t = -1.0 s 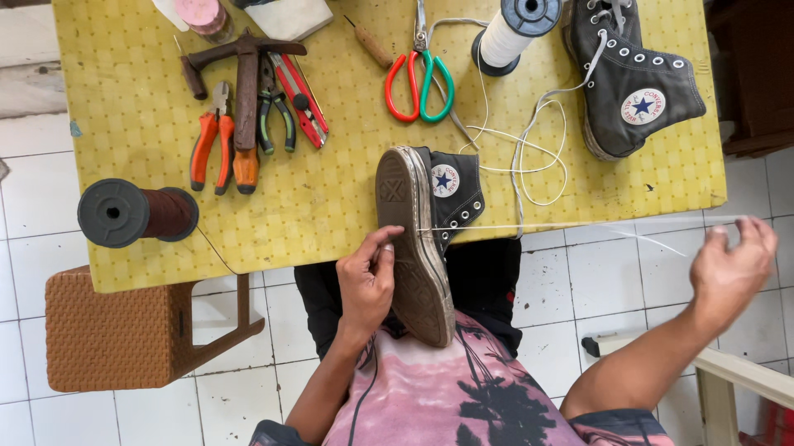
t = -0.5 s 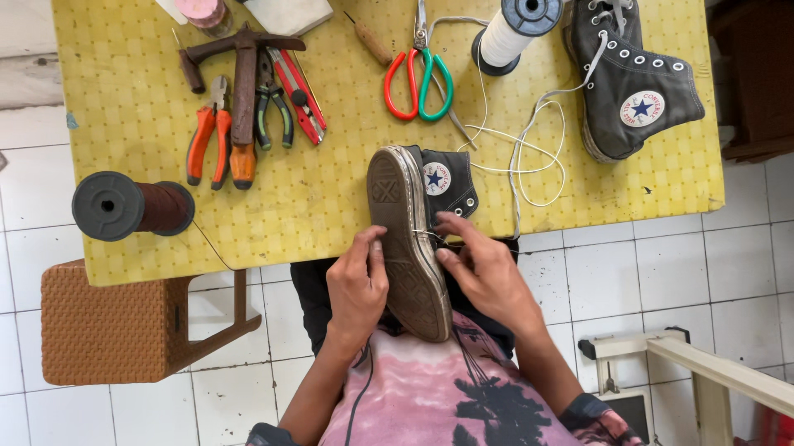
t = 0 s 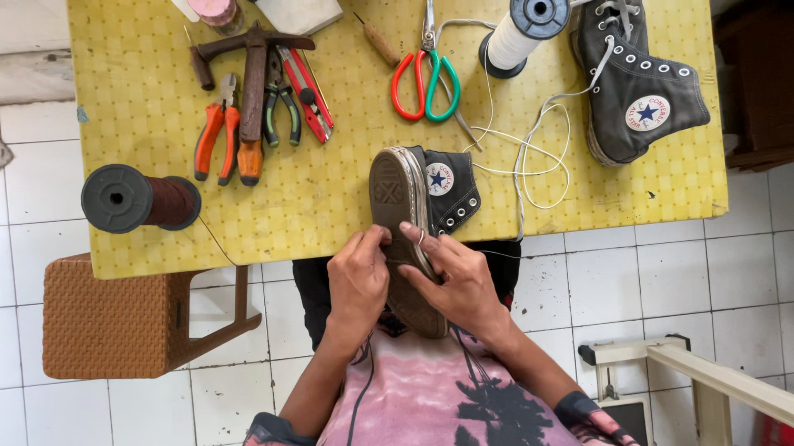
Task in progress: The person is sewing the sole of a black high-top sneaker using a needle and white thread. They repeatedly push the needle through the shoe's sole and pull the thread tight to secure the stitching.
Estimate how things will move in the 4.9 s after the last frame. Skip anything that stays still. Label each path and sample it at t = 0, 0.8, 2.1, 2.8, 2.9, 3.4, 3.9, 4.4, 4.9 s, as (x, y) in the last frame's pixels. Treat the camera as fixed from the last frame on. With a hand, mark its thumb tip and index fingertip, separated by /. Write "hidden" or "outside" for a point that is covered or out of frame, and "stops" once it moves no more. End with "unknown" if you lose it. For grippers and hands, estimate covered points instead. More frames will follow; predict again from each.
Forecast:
black high-top sneaker with brown sole: (419, 232) (436, 238) (428, 241) (438, 234) stops
needle with white thread: (428, 240) (447, 237) (433, 262) (431, 256) (435, 250) (493, 220) (443, 237) stops
left hand: (370, 237)/(390, 242) (382, 245)/(394, 260) (412, 259)/(412, 250) (412, 264)/(406, 245) (429, 273)/(397, 247) (429, 271)/(407, 245) (428, 267)/(407, 258) (431, 267)/(412, 259) (435, 268)/(415, 258)
right hand: (404, 267)/(404, 226) (427, 268)/(445, 221) (415, 266)/(439, 287) (421, 263)/(432, 274) (428, 258)/(434, 269) (547, 224)/(553, 195) (441, 255)/(431, 249) stops

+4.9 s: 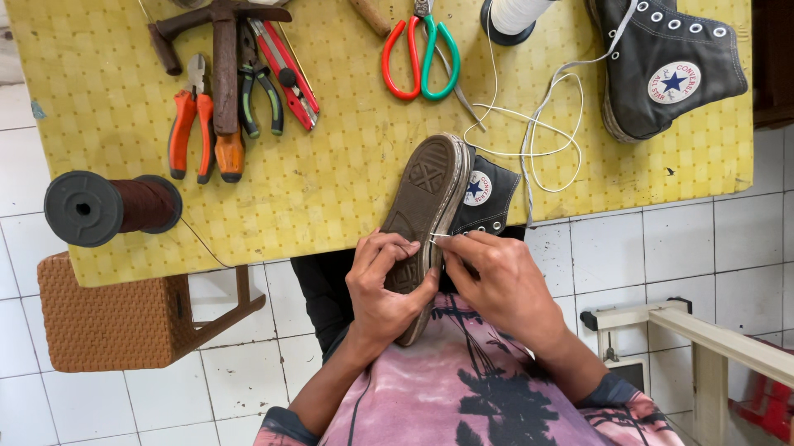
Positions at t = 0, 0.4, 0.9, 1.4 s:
right hand: (445, 250)/(436, 251) (446, 247)/(422, 226) (439, 245)/(418, 232) (436, 242)/(420, 233)

